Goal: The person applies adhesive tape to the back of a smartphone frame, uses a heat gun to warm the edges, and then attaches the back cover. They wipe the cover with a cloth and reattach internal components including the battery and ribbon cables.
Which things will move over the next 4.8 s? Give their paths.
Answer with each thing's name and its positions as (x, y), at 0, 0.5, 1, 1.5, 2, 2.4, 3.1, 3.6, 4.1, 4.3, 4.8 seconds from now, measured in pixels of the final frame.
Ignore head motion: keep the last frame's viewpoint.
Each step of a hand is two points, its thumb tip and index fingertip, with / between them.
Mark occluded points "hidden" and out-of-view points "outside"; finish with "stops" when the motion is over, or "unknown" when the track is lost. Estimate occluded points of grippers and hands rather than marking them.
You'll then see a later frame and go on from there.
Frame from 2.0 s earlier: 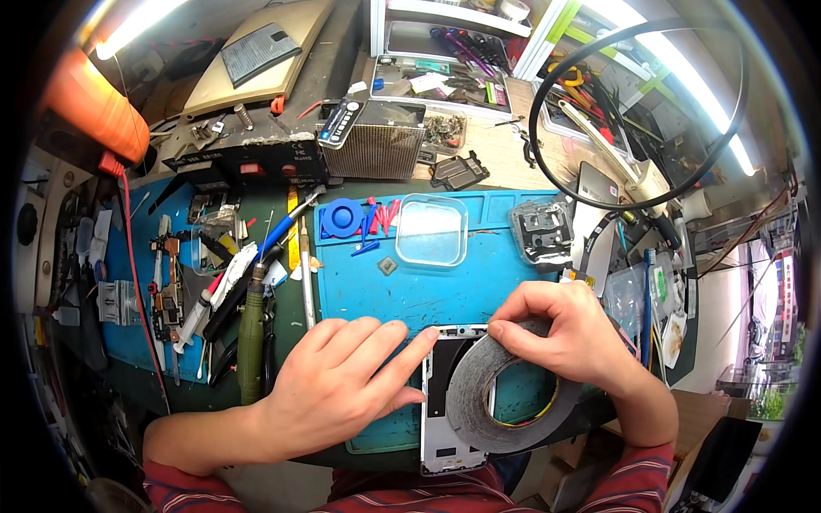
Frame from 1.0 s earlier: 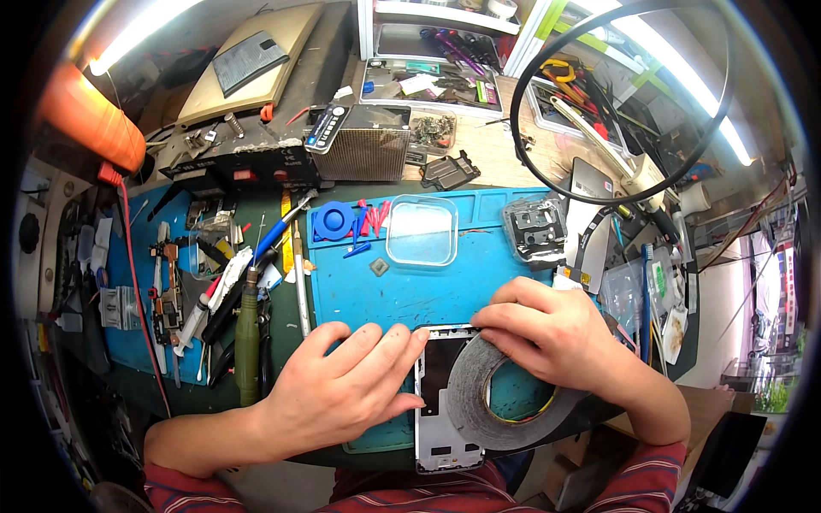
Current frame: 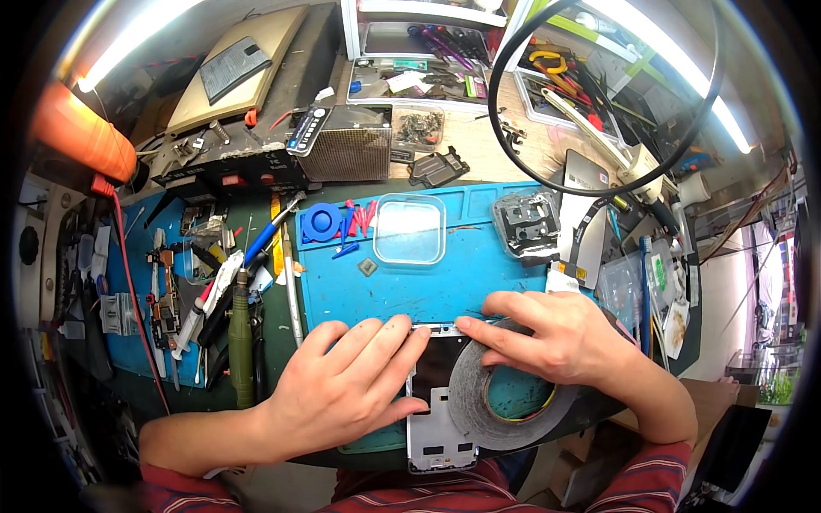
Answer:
smartphone frame: (436, 403) (438, 402) (439, 400) (441, 401) (446, 400) (445, 403) (414, 396) stops
black adhesive tape roll: (512, 387) (514, 391) (513, 390) (514, 390) (523, 388) (526, 388) (469, 317) (388, 241) (358, 230) (359, 232) (346, 233)
pink-handled snips: hidden hidden hidden hidden hidden hidden hidden (614, 334) (559, 356) (433, 342) (424, 330)
left hand: (405, 403)/(416, 333) (395, 396)/(429, 335) (393, 392)/(435, 333) (404, 386)/(451, 329) (408, 379)/(461, 330) (408, 373)/(470, 329) (458, 341)/(476, 298) (354, 316)/(355, 280) (338, 308)/(335, 278) (339, 310)/(334, 275) (332, 312)/(326, 275)
right hand: (489, 361)/(471, 324) (488, 359)/(468, 324) (486, 356)/(480, 325) (487, 356)/(482, 326) (498, 354)/(499, 324) (508, 355)/(506, 313) (515, 348)/(519, 320) (614, 346)/(622, 328) (557, 381)/(567, 348) (441, 367)/(458, 325) (432, 352)/(446, 318)

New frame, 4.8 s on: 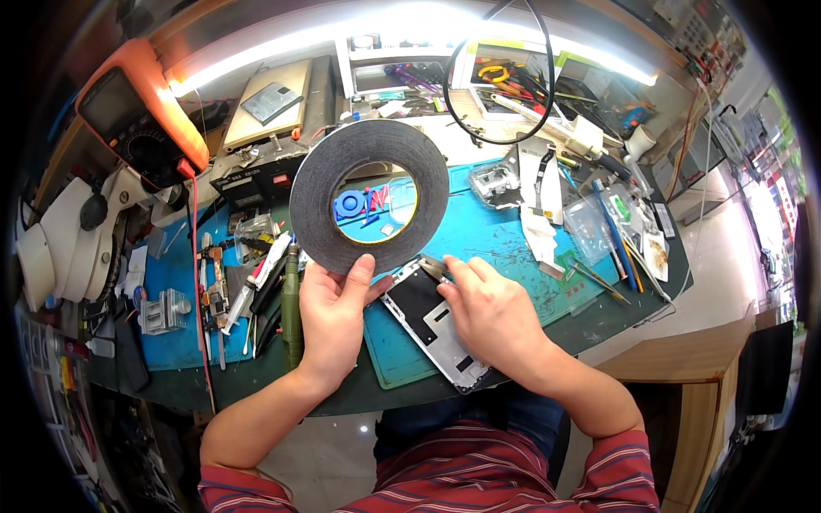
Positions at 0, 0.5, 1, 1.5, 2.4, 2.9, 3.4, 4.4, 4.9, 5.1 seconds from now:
smartphone frame: (431, 321) (431, 321) (431, 321) (431, 321) (431, 321) (438, 321) (486, 392) (504, 376) (506, 360) (489, 364)
black adhesive tape roll: (371, 200) (372, 201) (445, 247) (570, 301) hidden hidden hidden hidden hidden hidden
pink-handled snips: (436, 271) (435, 270) (557, 254) (596, 367) (552, 334) (571, 280) stops
wooden workbench drawer: hidden hidden hidden hidden (552, 340) (525, 376) hidden hidden hidden hidden
left hand: (366, 256)/(358, 236) (367, 260)/(359, 239) (400, 304)/(404, 273) (501, 339)/(499, 290) (452, 382)/(452, 343) (445, 383)/(455, 366) (429, 372)/(425, 327) (448, 358)/(450, 340) (454, 356)/(452, 325) (455, 365)/(465, 359)
right hand: (445, 289)/(451, 263) (444, 287)/(450, 270) (529, 261)/(517, 247) (597, 346)/(595, 328) (544, 341)/(538, 351) (581, 292)/(599, 261) (510, 387)/(488, 359) (531, 363)/(514, 338) (535, 351)/(513, 326) (520, 360)/(503, 332)

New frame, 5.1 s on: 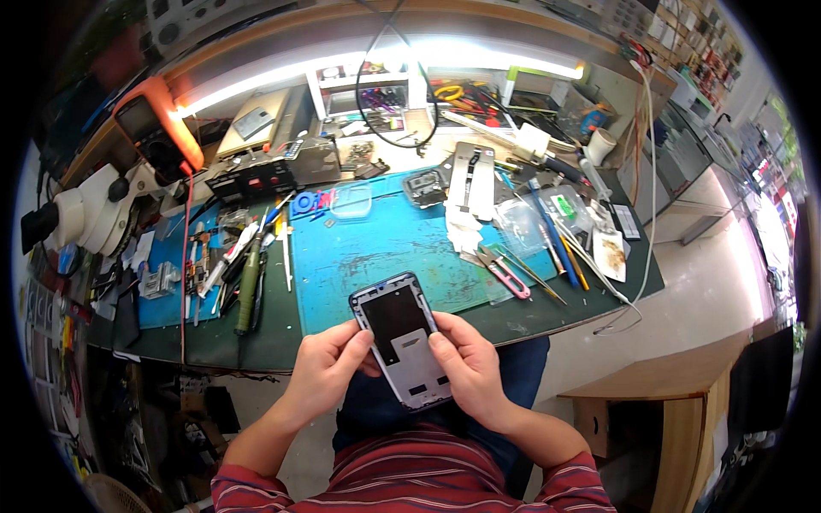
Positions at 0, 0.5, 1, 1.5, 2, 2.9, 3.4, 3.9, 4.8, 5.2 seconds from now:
smartphone frame: (404, 341) (373, 330) (349, 276) (346, 288) (345, 290) (343, 293) (344, 294) (354, 296) (345, 335) (358, 312)
metal tweezers with yellow band: (531, 274) (528, 271) (508, 286) (441, 360) (433, 369) (432, 369) (430, 368) (441, 353) (647, 347) (643, 384)
left hand: (366, 334)/(383, 335) (353, 302)/(401, 296) (288, 252)/(370, 244) (287, 266)/(363, 251) unknown
right hand: (432, 340)/(422, 315) (541, 290)/(550, 278) (521, 283)/(524, 278) (413, 352)/(411, 337) (408, 359)/(403, 344) (405, 359)/(403, 342) (405, 359)/(403, 341) (414, 340)/(414, 324) (643, 328)/(641, 310) (636, 371)/(634, 364)

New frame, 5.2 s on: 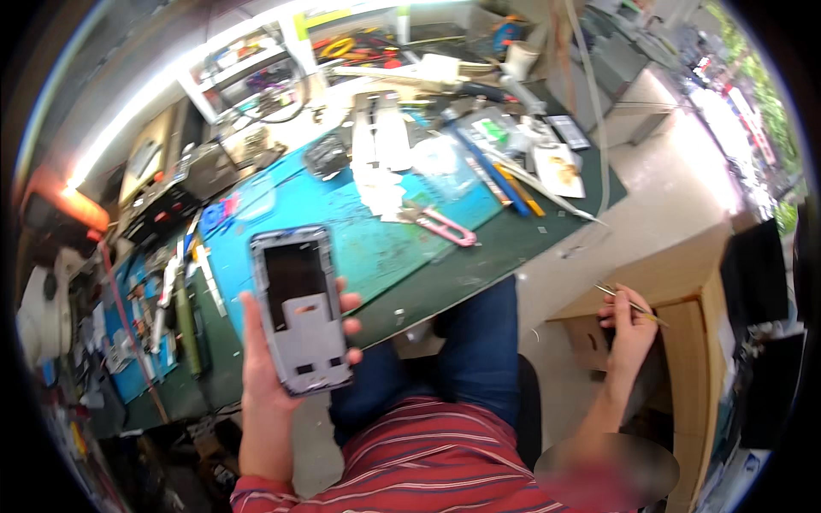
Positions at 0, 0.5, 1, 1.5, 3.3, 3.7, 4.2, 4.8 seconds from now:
smartphone frame: (301, 310) (295, 284) (298, 281) (299, 280) (300, 279) (305, 282) (312, 286) (323, 331)
metal tweezers with yellow band: (632, 305) (362, 373) (363, 371) (364, 370) (365, 368) (365, 368) (414, 315) (609, 326)
left hand: (237, 288)/(335, 278) (237, 276)/(315, 241) (236, 277)/(322, 242) stops
right hand: (621, 293)/(617, 285) (336, 379)/(324, 365) (338, 371)/(321, 360) (339, 370)/(326, 361) (340, 373)/(325, 360) (339, 373)/(324, 359) (370, 305)/(365, 285) (601, 311)/(598, 303)

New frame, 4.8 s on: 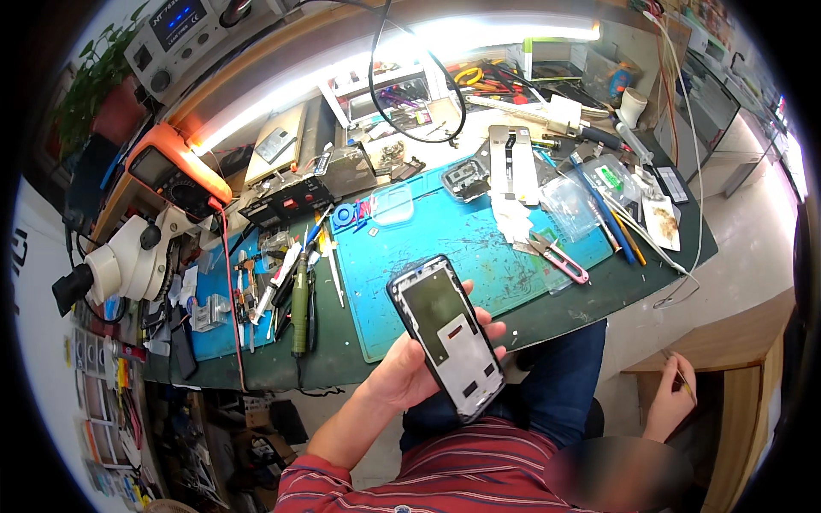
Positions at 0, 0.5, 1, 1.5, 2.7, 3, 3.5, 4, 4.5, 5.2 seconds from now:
smartphone frame: (448, 336) (432, 325) (427, 321) (427, 320) (427, 321) (427, 318) (432, 339) (402, 315) (395, 240) (359, 229)
metal tweezers with yellow band: (681, 377) (464, 372) (454, 383) (454, 383) (451, 381) (455, 367) (617, 328) (712, 374) (639, 201) hidden
left hand: (416, 345)/(467, 284) (444, 381)/(413, 284) (435, 378)/(412, 288) (434, 377)/(412, 289) (437, 376)/(412, 291) (443, 379)/(414, 288) (446, 388)/(419, 294) (352, 298)/(419, 267) (362, 214)/(417, 211) (335, 210)/(393, 193)
right hand: (678, 361)/(676, 354) (435, 391)/(427, 366) (422, 392)/(412, 374) (422, 391)/(411, 373) (423, 391)/(409, 371) (426, 367)/(417, 350) (593, 307)/(588, 282) (713, 368)/(720, 356) (647, 194)/(634, 171) (529, 159)/(548, 131)

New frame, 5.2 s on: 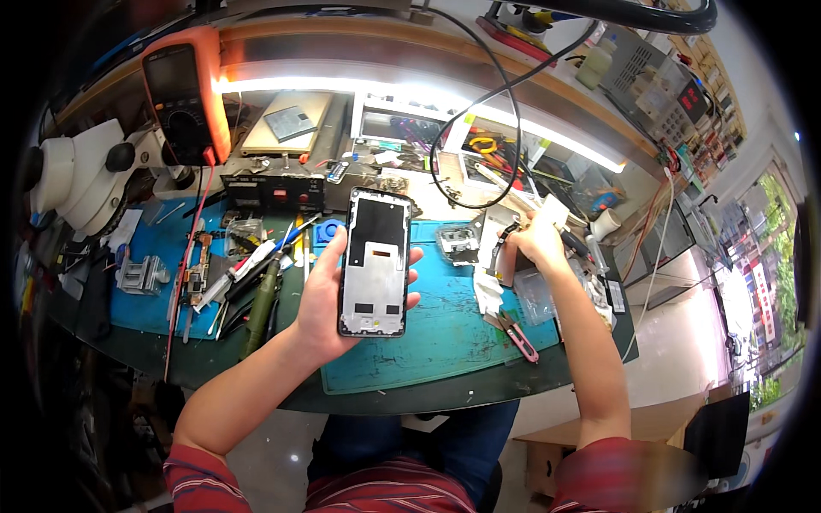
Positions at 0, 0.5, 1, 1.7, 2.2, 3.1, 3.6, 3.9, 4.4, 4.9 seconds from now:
smartphone frame: (376, 263) (373, 260) (406, 345) (409, 351) (409, 351) (399, 354) (421, 347) (426, 343) (394, 346) (356, 351)
beige glue gun with black barrel: (553, 214) (553, 214) (555, 214) (588, 212) (650, 354) (466, 347) (665, 423) (651, 416) (652, 417) (591, 393)
left hand: (339, 227)/(401, 234) (340, 224)/(403, 230) (412, 318)/(417, 317) (355, 364)/(351, 288) (392, 406)/(356, 322) (380, 398)/(350, 355) (339, 363)/(341, 345) (406, 363)/(398, 307) (401, 352)/(395, 323) (319, 381)/(328, 291)
right hand: (505, 239)/(528, 219) (508, 228)/(511, 224) (563, 222)/(568, 212) (614, 227)/(619, 204) (614, 353)/(633, 321) (457, 373)/(473, 309) (633, 415)/(660, 382) (613, 419)/(637, 381) (609, 420)/(631, 379) (510, 397)/(554, 357)

